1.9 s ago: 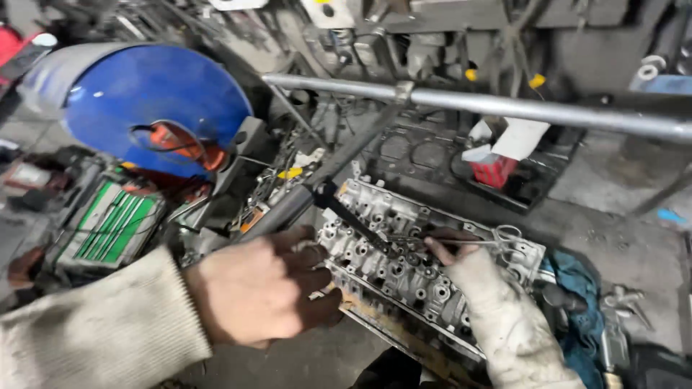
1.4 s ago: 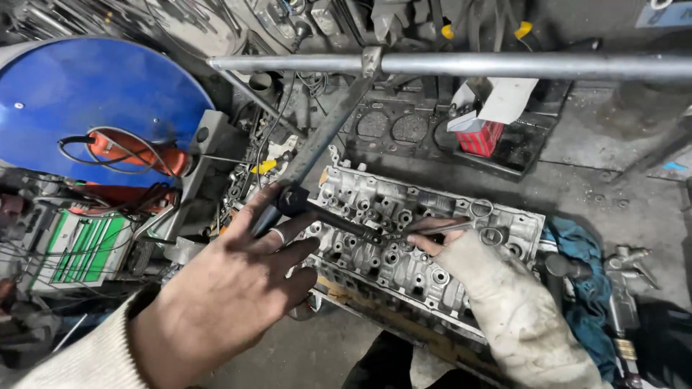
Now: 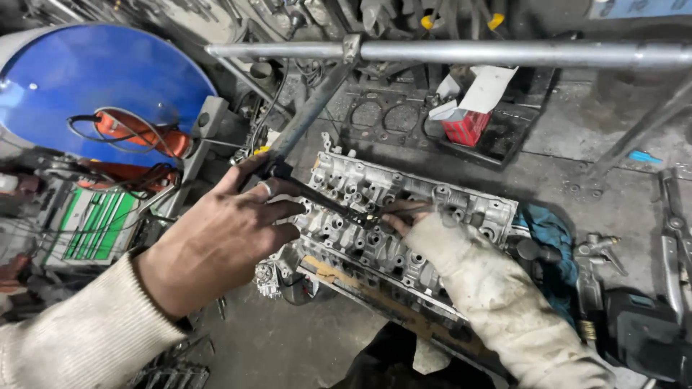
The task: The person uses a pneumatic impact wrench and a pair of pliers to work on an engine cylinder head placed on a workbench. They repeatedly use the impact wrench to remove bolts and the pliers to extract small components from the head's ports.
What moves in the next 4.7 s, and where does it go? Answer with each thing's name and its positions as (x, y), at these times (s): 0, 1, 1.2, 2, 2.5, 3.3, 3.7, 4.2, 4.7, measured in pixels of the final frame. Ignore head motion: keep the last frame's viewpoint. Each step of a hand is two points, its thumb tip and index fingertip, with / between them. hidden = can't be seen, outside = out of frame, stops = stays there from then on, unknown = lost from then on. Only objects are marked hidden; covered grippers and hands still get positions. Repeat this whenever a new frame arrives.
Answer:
long steel ring-handled forceps: (416, 209) (417, 222) (410, 215) (408, 189) (445, 198) (446, 236) (464, 275) (461, 263) (415, 228)
steel valve spring compressor lever with black push rod: (270, 168) (272, 163) (264, 159) (268, 158) (254, 151) (250, 160) stops
left hand: (258, 237)/(294, 231) (259, 233)/(291, 223) (269, 236)/(291, 225) (256, 231)/(294, 223) (248, 213)/(268, 215) (314, 252)/(347, 231) (327, 226)/(323, 231) (341, 233)/(347, 231) (283, 211)/(270, 203)
right hand: (382, 222)/(383, 214) (387, 225)/(381, 215) (389, 223)/(384, 215) (382, 207)/(382, 200) (417, 202)/(411, 197) (450, 231)/(427, 217) (446, 266)/(437, 239) (410, 244)/(411, 227) (385, 216)/(384, 211)

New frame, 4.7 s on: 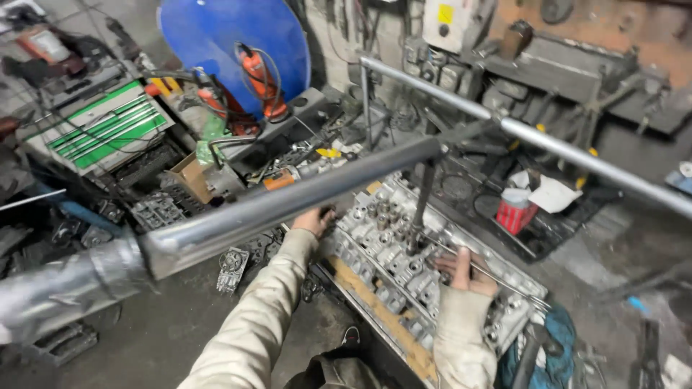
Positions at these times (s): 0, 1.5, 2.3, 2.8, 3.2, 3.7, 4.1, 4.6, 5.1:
long steel ring-handled forceps: (484, 271) (470, 261) (528, 278) (487, 138) (499, 145) (507, 160) (459, 269) (446, 273) (525, 278)
steel valve spring compressor lever with black push rod: (432, 148) (432, 148) (428, 158) (425, 156) (442, 159) (448, 171) (441, 169) (436, 180) (446, 174)
left hand: (332, 211)/(324, 200) (413, 254)/(428, 234) (352, 187)/(399, 151) (403, 176)/(363, 166) (412, 174)/(447, 143) (388, 215)/(460, 172) (389, 212)/(457, 171) (391, 211)/(449, 174) (437, 193)/(458, 153)
right hand: (465, 251)/(458, 247) (477, 254)/(459, 251) (529, 267)/(511, 250) (477, 115)/(463, 118) (500, 122)/(486, 135) (503, 132)/(495, 132) (451, 251)/(455, 228) (425, 262)/(429, 253) (512, 269)/(498, 255)

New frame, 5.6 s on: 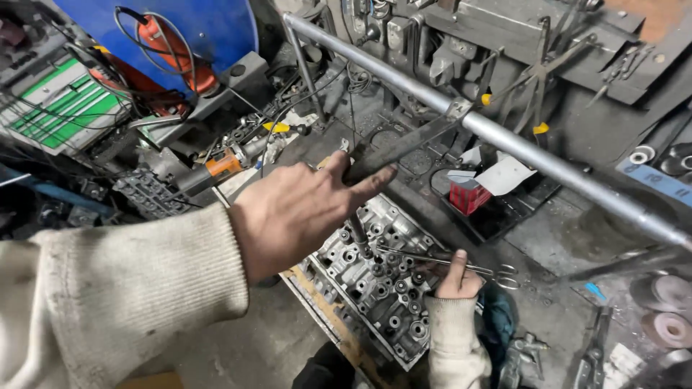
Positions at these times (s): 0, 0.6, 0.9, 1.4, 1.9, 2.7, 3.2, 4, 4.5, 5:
long steel ring-handled forceps: (449, 264) (420, 264) (428, 284) (426, 288) (418, 229) hidden hidden (362, 172) (476, 253) (525, 330)
steel valve spring compressor lever with black push rod: (346, 175) (341, 181) (345, 192) (341, 191) (349, 185) (350, 177) (355, 178) (361, 187) (373, 195) (355, 199)
left hand: (319, 197)/(394, 159) (305, 204)/(372, 174) (317, 224)/(362, 194) (305, 230)/(360, 195) (321, 212)/(353, 193) (316, 196)/(357, 174) (329, 209)/(357, 187) (322, 208)/(355, 191) (362, 244)/(417, 211) (412, 323)/(459, 326)
right hand: (458, 252)/(433, 256) (408, 257)/(407, 255) (401, 277)/(405, 270) (405, 272)/(404, 262) (417, 218)/(408, 224) (337, 195)/(328, 185) (344, 187)/(333, 174) (354, 205)/(346, 192) (463, 249)/(445, 252) (535, 328)/(511, 319)

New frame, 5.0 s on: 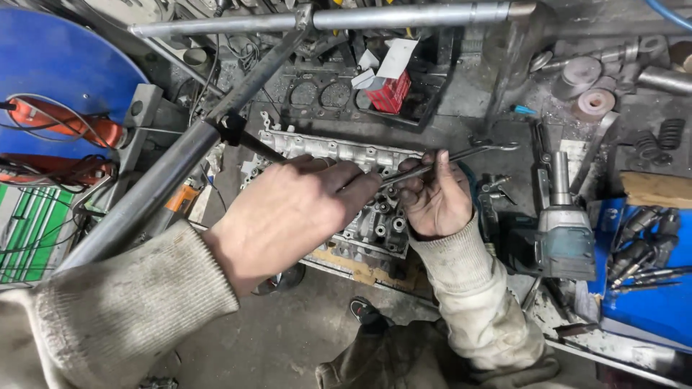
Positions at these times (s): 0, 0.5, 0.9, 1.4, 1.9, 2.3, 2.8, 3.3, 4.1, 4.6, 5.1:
long steel ring-handled forceps: (443, 162) (453, 185) (476, 170) (377, 166) (365, 179) (422, 165) (421, 186) (336, 207) (259, 186) (258, 209) (318, 244)
left hand: (322, 195)/(358, 176) (339, 208)/(368, 197) (300, 195)/(302, 197) (211, 210)/(245, 183) (246, 237)/(248, 214) (296, 256)/(318, 232) (331, 215)/(326, 200) (243, 256)/(245, 240) (230, 199)/(231, 195) (230, 202)/(230, 195) (223, 224)/(225, 213)
right hand: (450, 156)/(428, 160) (470, 178)/(444, 182) (454, 164)/(437, 166) (347, 171)/(347, 172) (346, 178)/(342, 177) (396, 165)/(386, 173) (418, 182)/(405, 183) (338, 203)/(331, 206) (249, 184)/(257, 175) (248, 205)/(253, 198) (304, 235)/(306, 225)

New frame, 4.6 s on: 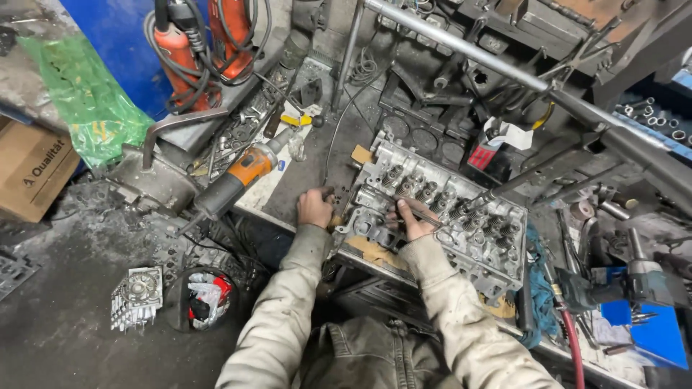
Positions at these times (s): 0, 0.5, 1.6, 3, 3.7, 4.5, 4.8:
long steel ring-handled forceps: (409, 210) (495, 254) (600, 99) (552, 189) (482, 208) (660, 165) (598, 83)
steel valve spring compressor lever with black push rod: (605, 130) (605, 130) (613, 129) (688, 131) (539, 136) (581, 142) (578, 145)
left hand: (331, 195)/(329, 188) (433, 211)/(428, 201) (605, 185)/(581, 149) (655, 139)/(628, 126) (639, 147)/(609, 134) (570, 149)/(555, 148) (570, 145)/(553, 151)
right hand: (402, 202)/(396, 197) (487, 243)/(477, 235) (577, 114)/(601, 81) (551, 166)/(548, 155) (468, 196)/(456, 197) (674, 148)/(634, 149) (606, 61)/(587, 66)

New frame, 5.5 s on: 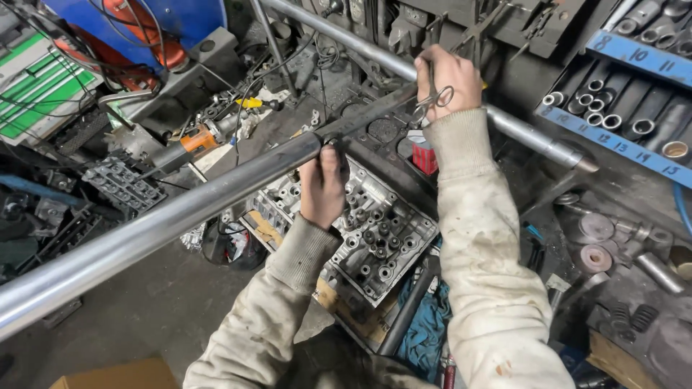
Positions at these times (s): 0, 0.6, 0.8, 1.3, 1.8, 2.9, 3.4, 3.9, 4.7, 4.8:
long steel ring-handled forceps: (431, 78) (440, 91) (434, 95) (437, 92) (433, 95) (435, 98) (425, 96) (441, 93) (453, 117) (467, 112)
steel valve spring compressor lever with black push rod: (320, 143) (327, 156) (321, 167) (335, 162) (330, 165) (335, 150) (313, 153) (308, 152) (334, 138) (335, 135)
left hand: (330, 150)/(337, 161) (328, 244)/(295, 229) (326, 244)/(292, 232) (342, 241)/(302, 221) (360, 223)/(342, 221) (390, 300)/(382, 267) (387, 301)/(376, 268) (358, 227)/(340, 215) (356, 227)/(336, 226) (358, 225)/(337, 226)
right hand: (418, 58)/(424, 59) (428, 65)/(434, 58) (424, 66)/(429, 60) (424, 63)/(429, 60) (419, 72)/(418, 64) (425, 73)/(420, 65) (424, 73)/(422, 67) (434, 69)/(430, 62) (442, 94)/(443, 74) (454, 91)/(453, 71)

